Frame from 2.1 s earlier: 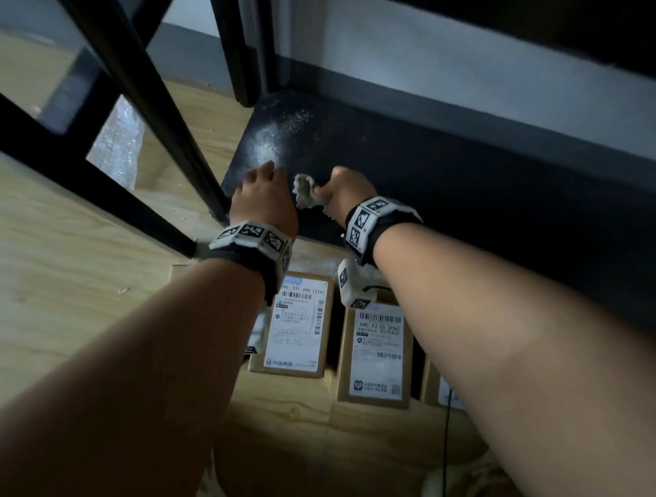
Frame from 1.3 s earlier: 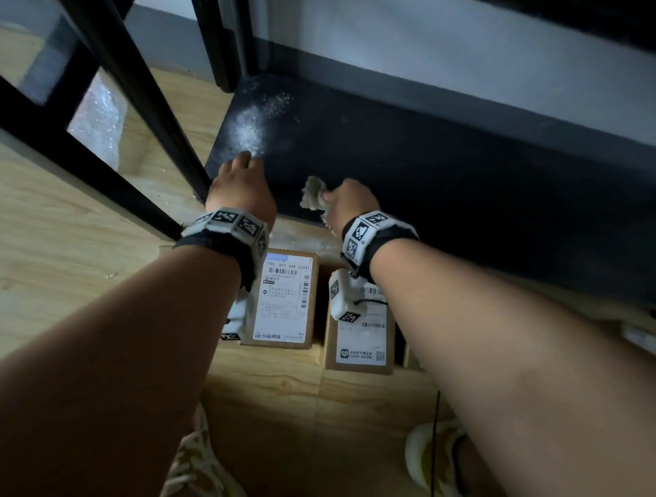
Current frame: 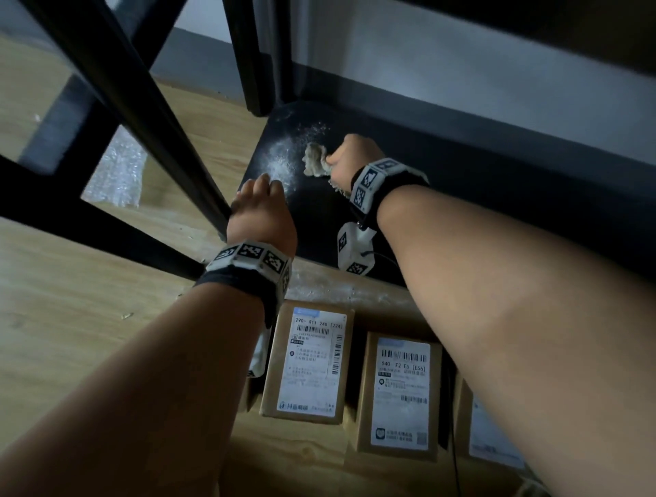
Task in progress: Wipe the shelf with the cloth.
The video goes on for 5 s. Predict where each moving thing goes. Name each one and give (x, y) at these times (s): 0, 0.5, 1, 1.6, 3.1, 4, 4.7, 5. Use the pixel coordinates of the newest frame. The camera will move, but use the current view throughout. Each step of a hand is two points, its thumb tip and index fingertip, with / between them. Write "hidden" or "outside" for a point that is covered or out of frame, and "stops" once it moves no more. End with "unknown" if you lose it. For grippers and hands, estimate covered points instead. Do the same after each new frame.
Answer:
crumpled grey cloth: (317, 161) (365, 116) (294, 127) (292, 215) (348, 196) (282, 127) (256, 190) (266, 228)
left hand: (272, 211)/(276, 186) (277, 206)/(276, 172) (271, 212)/(274, 177) (266, 251)/(272, 211) (247, 272)/(252, 232) (227, 264)/(228, 237) (219, 267)/(218, 235) (220, 277)/(217, 245)
right hand: (330, 160)/(342, 165) (367, 122)/(373, 112) (295, 125)/(316, 127) (301, 211)/(320, 211) (362, 216)/(367, 204) (287, 138)/(290, 127) (265, 186)/(282, 179) (280, 216)/(292, 212)

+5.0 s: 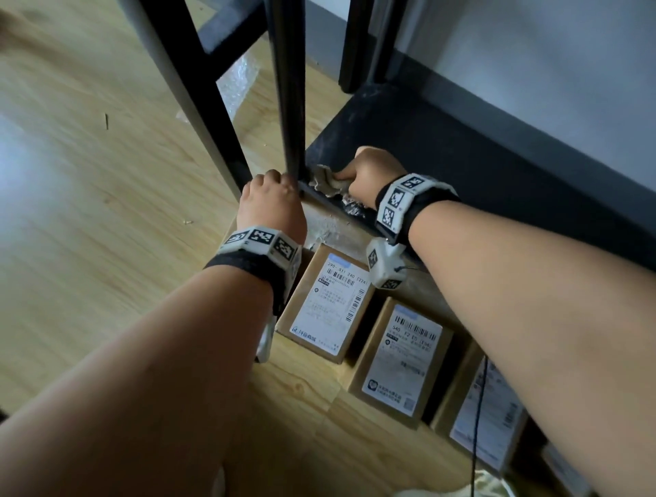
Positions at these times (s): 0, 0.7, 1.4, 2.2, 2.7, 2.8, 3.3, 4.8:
crumpled grey cloth: (327, 181) (337, 111) (316, 179) (335, 184) (385, 193) (376, 192) (347, 154) (331, 201)
left hand: (281, 201)/(285, 177) (282, 194)/(285, 177) (286, 210)/(285, 187) (291, 214)/(290, 186) (295, 222)/(285, 194) (296, 224)/(285, 194) (281, 215)/(280, 186) (279, 216)/(285, 187)
right hand: (343, 174)/(353, 175) (344, 102)/(363, 100) (323, 176)/(335, 176) (350, 181)/(365, 184) (387, 213)/(398, 203) (382, 209)/(392, 200) (347, 171)/(354, 162) (356, 204)/(354, 195)

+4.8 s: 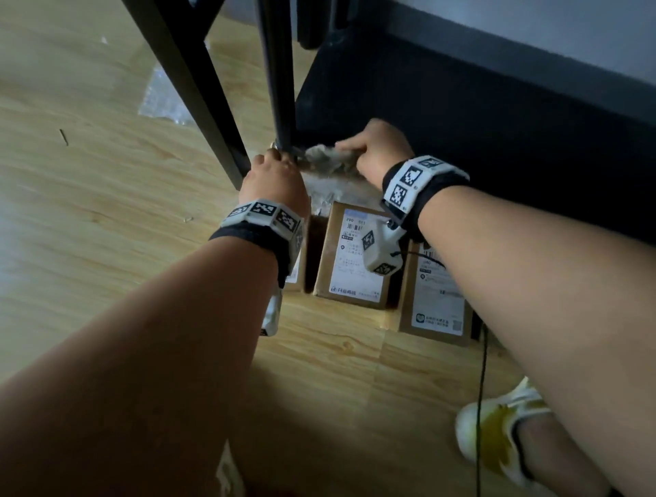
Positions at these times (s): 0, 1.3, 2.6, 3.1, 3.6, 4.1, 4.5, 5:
crumpled grey cloth: (330, 160) (379, 143) (452, 147) (397, 146) (314, 162) (302, 169) (304, 168) (350, 183)
left hand: (288, 184)/(284, 154) (302, 187)/(305, 160) (309, 191)/(315, 167) (305, 191)/(306, 162) (266, 191)/(268, 161) (259, 189)/(264, 161) (259, 192)/(265, 166) (278, 190)/(284, 156)
right hand: (356, 155)/(351, 148) (388, 158)/(394, 152) (463, 165)/(475, 156) (405, 161)/(421, 148) (317, 148)/(340, 144) (308, 156)/(311, 137) (310, 155)/(306, 135) (362, 162)/(361, 150)

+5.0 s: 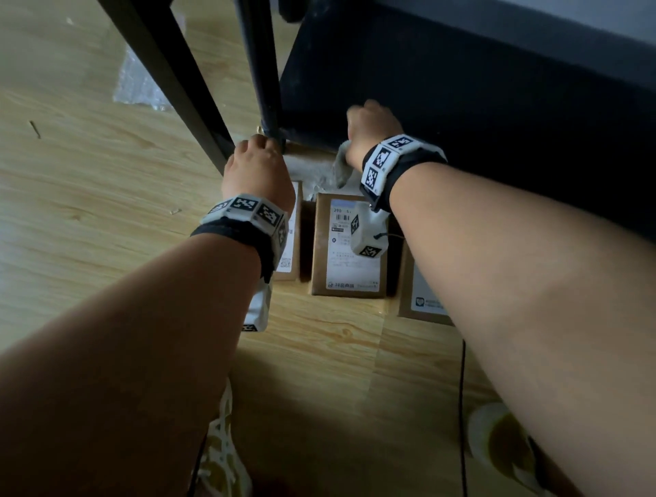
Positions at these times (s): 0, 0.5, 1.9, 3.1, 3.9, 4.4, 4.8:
crumpled grey cloth: (342, 164) (415, 188) (574, 237) (431, 160) (409, 172) (350, 121) (305, 89)
left hand: (268, 174)/(271, 138) (344, 168)/(353, 141) (499, 203)/(505, 170) (367, 162)/(371, 132) (351, 151)/(354, 123) (294, 170)/(296, 135) (255, 175)/(257, 137)
right hand: (354, 141)/(353, 128) (441, 161)/(441, 159) (608, 222)/(615, 210) (452, 141)/(441, 129) (423, 164)/(411, 169) (373, 110)/(364, 82) (338, 84)/(327, 82)

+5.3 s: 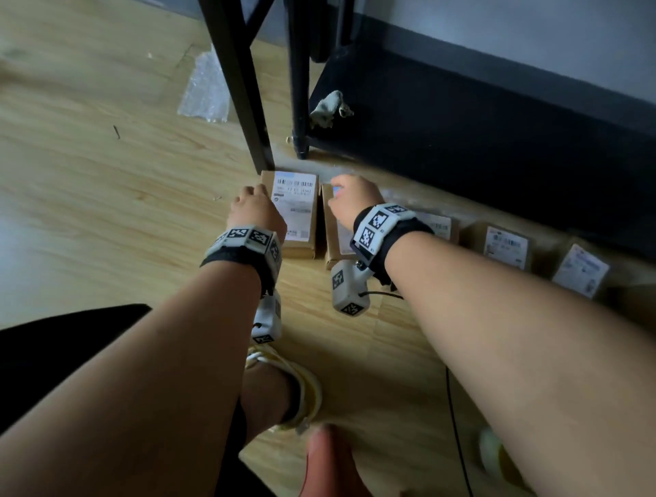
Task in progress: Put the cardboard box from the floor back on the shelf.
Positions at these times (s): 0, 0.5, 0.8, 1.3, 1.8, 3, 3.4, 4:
cardboard box with blue-tabbed label: (292, 211) (290, 213) (288, 198) (368, 147) (402, 100) (401, 90) stops
cardboard box with blue-tabbed label: (338, 234) (338, 234) (338, 234) (338, 234) (338, 234) (353, 216) (409, 175) (484, 141)
left hand: (265, 212)/(261, 187) (263, 237)/(268, 241) (261, 221)/(264, 229) (338, 166)/(336, 163) (378, 119)/(380, 115) (333, 242)/(321, 241) (384, 180)/(376, 183) (454, 155)/(449, 149)
right hand: (339, 196)/(333, 178) (310, 225)/(314, 228) (306, 217)/(312, 207) (397, 160)/(393, 152) (440, 106)/(435, 96) (376, 229)/(375, 232) (434, 198)/(440, 190) (517, 157)/(507, 152)

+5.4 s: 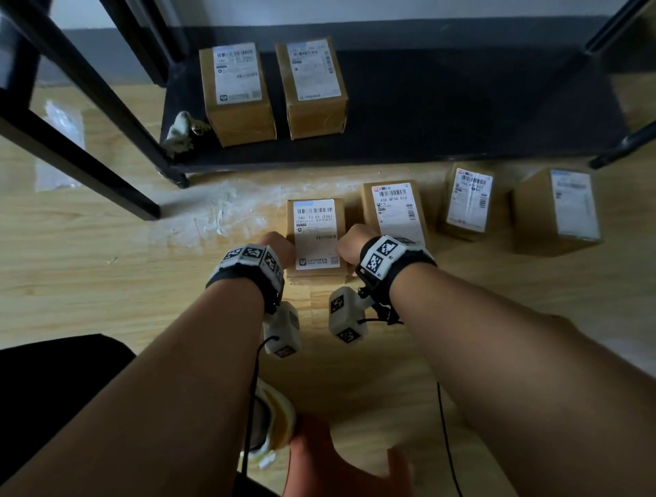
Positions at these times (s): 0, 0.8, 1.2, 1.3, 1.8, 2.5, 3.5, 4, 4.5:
cardboard box with blue-tabbed label: (316, 238) (408, 132) (401, 100) (403, 87) (395, 81) stops
cardboard box with red-marked label: (396, 214) (396, 214) (396, 214) (396, 214) (396, 214) (406, 208) (502, 96) (479, 70) (472, 76)
left hand: (286, 253)/(288, 256) (370, 147)/(374, 140) (379, 125)/(392, 109) (382, 118)/(394, 104) (368, 137)/(356, 113) (379, 231)/(372, 233) (484, 109)/(472, 108) (465, 100)/(456, 97) (444, 211)/(431, 201)
right hand: (341, 244)/(343, 255) (437, 149)/(430, 153) (433, 108)/(430, 98) (434, 102)/(433, 91) (431, 141)/(437, 128) (429, 226)/(431, 226) (523, 119)/(524, 105) (517, 108)/(521, 91) (490, 223)/(490, 221)

